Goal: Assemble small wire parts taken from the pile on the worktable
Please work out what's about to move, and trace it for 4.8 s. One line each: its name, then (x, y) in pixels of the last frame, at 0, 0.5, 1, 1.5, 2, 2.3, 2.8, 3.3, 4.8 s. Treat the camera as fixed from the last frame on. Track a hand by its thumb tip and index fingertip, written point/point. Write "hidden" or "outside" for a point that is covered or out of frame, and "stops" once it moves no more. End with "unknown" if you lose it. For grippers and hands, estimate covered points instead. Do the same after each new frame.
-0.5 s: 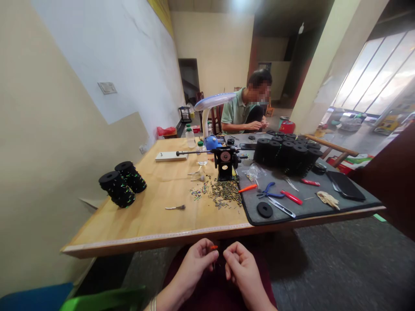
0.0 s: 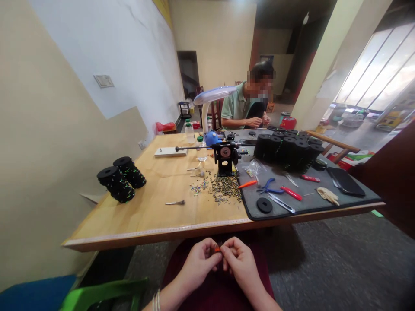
small orange-handled wire piece: (218, 250) (216, 248) (211, 245) (213, 247) (215, 249) (217, 249) (213, 245) (211, 246) (204, 239)
left hand: (226, 253)/(218, 255) (226, 252)/(220, 250) (224, 248)/(219, 250) (223, 247)/(219, 249) (226, 251)/(220, 254) (227, 253)/(221, 256) (223, 246)/(220, 249) (221, 253)/(221, 254) (220, 241)/(217, 247)
right hand: (220, 244)/(223, 253) (223, 243)/(225, 252) (225, 244)/(228, 255) (221, 247)/(225, 259) (222, 245)/(223, 249) (224, 243)/(226, 250) (228, 240)/(229, 249) (225, 242)/(227, 251) (229, 242)/(225, 242)

